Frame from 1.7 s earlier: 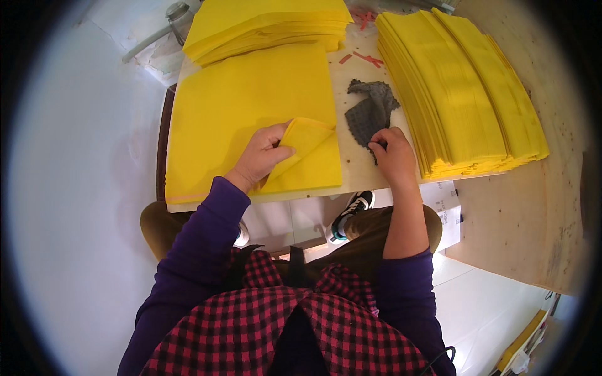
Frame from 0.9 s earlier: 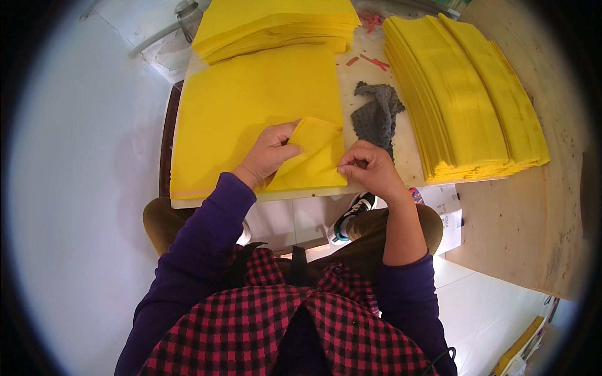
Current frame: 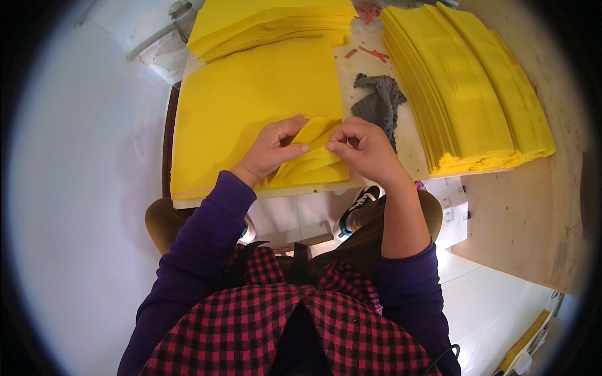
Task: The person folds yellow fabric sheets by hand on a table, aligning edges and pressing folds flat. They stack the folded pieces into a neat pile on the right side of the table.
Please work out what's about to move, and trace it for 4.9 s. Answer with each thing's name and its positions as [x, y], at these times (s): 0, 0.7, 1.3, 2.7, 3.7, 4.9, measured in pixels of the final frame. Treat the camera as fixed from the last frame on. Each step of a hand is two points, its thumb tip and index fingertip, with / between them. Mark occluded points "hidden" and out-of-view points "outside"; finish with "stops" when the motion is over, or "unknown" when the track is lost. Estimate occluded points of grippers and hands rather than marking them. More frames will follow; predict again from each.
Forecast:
bunch of yellow fabric sheets: [259, 113] [261, 110] [262, 109] [258, 112] [252, 116] [242, 114]
left hand: [306, 149]/[315, 126] [310, 160]/[319, 127] [311, 161]/[318, 131] [310, 154]/[319, 130] [310, 164]/[315, 121] [188, 174]/[186, 166]
right hand: [331, 147]/[337, 145] [327, 143]/[334, 142] [326, 142]/[333, 141] [352, 157]/[356, 123] [335, 150]/[330, 143] [347, 146]/[343, 140]

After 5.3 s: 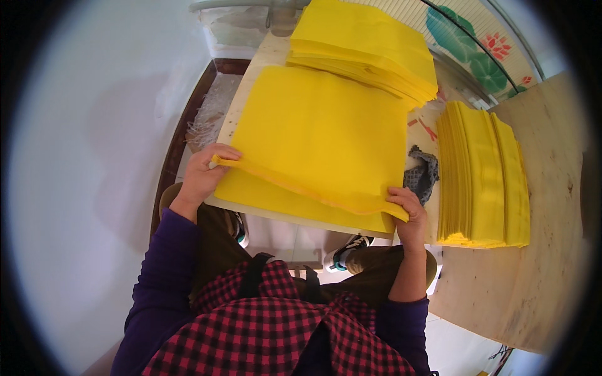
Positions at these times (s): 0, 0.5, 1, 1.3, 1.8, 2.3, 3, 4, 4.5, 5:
bunch of yellow fabric sheets: [320, 138] [316, 135] [314, 146] [315, 147] stops
left hand: [226, 168]/[234, 160] [228, 164]/[230, 158] [221, 180]/[229, 173] [225, 167]/[230, 156] [224, 162]/[228, 154] [225, 157]/[231, 147] [227, 157]/[233, 147] [232, 161]/[227, 135] stops
right hand: [392, 206]/[391, 197] [402, 197]/[399, 191] [396, 215]/[396, 210] [400, 205]/[398, 203] [399, 199]/[397, 194] [396, 194]/[397, 188] [394, 209]/[413, 185] stops

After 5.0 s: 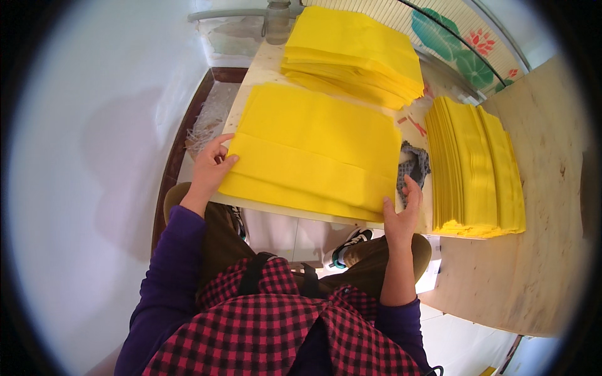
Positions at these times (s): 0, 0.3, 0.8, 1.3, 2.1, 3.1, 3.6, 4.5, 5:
left hand: [236, 159]/[233, 137] [237, 159]/[234, 137] [236, 160]/[236, 138] [234, 160]/[235, 140] [310, 191]/[300, 153] [266, 174]/[246, 141] [238, 170]/[249, 156] [227, 184]/[237, 169] [226, 182]/[236, 169]
right hand: [386, 199]/[405, 175] [293, 185]/[310, 148] [289, 188]/[318, 157] [346, 197]/[376, 175] unknown

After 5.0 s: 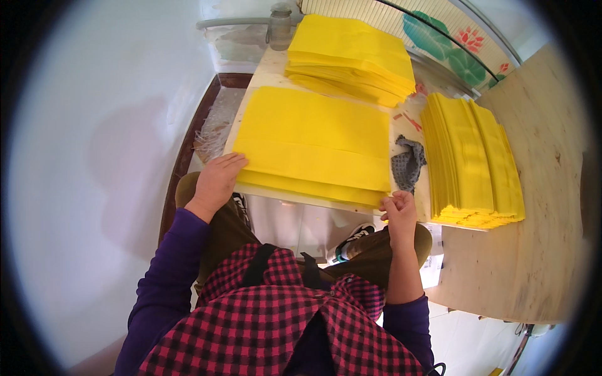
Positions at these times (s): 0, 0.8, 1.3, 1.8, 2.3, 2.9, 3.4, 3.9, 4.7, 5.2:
bunch of yellow fabric sheets: [315, 141] [311, 137] [314, 139] [314, 144] [314, 145] [307, 146] [311, 145] [309, 147] [310, 158] [310, 165]
left hand: [235, 172]/[244, 160] [261, 187]/[275, 183] [222, 150]/[236, 148] [244, 117]/[246, 114] [254, 110]/[257, 110] [236, 109]/[247, 109] [253, 112]/[256, 111] [249, 119]/[252, 114] [242, 130]/[244, 126] [236, 118]/[243, 112]
right hand: [386, 197]/[392, 193] [390, 175]/[393, 167] [387, 185]/[396, 172] [386, 151]/[393, 143] [384, 136]/[381, 134] [405, 136]/[395, 133] [388, 140]/[387, 138] [386, 140]/[387, 136] [384, 154]/[385, 151] [382, 156]/[385, 152]

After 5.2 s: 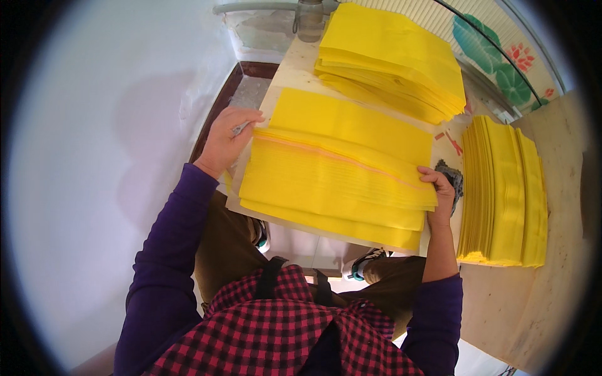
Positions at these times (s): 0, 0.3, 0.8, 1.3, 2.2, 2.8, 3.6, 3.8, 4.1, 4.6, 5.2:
bunch of yellow fabric sheets: [337, 182] [339, 182] [337, 185] [338, 185] [336, 185] [335, 181] [323, 178] [323, 178] [323, 178] [324, 181] [328, 185]
left hand: [252, 127]/[261, 121] [326, 149]/[326, 125] [331, 174]/[330, 145] [329, 176]/[327, 152] [329, 176]/[328, 156] [337, 179]/[336, 144] [243, 188]/[242, 179] [244, 184]/[244, 175] [243, 183]/[248, 176] [242, 178]/[245, 172] [257, 175]/[262, 156]
right hand: [419, 183]/[422, 179] [419, 182]/[422, 177] [417, 187]/[422, 183] [417, 193]/[419, 190] [369, 164]/[378, 145] [362, 176]/[372, 154] [362, 175]/[373, 153] [362, 175]/[374, 152] [361, 175]/[373, 153] [359, 178]/[371, 155] [356, 183]/[369, 159]

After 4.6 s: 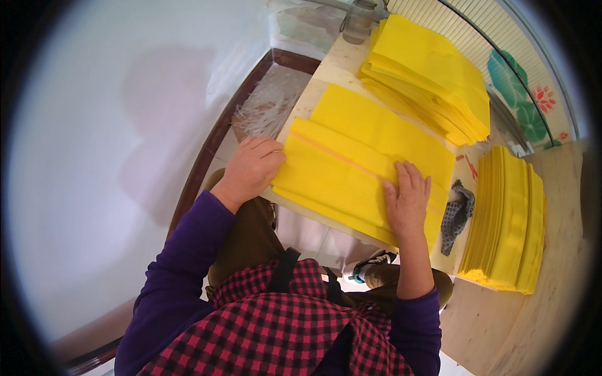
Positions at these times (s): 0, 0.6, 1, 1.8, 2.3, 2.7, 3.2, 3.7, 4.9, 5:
bunch of yellow fabric sheets: [356, 180] [361, 186] [363, 189] [360, 186] [361, 187] [360, 188] [363, 185] [360, 184] [366, 185] [367, 185]
left hand: [275, 164]/[281, 158] [297, 164]/[306, 146] [363, 171]/[361, 140] [355, 174]/[357, 145] [354, 173]/[355, 146] [351, 169]/[349, 140] [314, 144]/[294, 113] [373, 179]/[364, 145] [329, 148]/[312, 116] [355, 165]/[348, 129]
right hand: [386, 184]/[401, 164] [382, 187]/[397, 167] [381, 188]/[396, 168] [360, 174]/[383, 152] [357, 178]/[381, 158] [388, 192]/[420, 179] [400, 193]/[431, 184] [402, 194]/[431, 185] stops

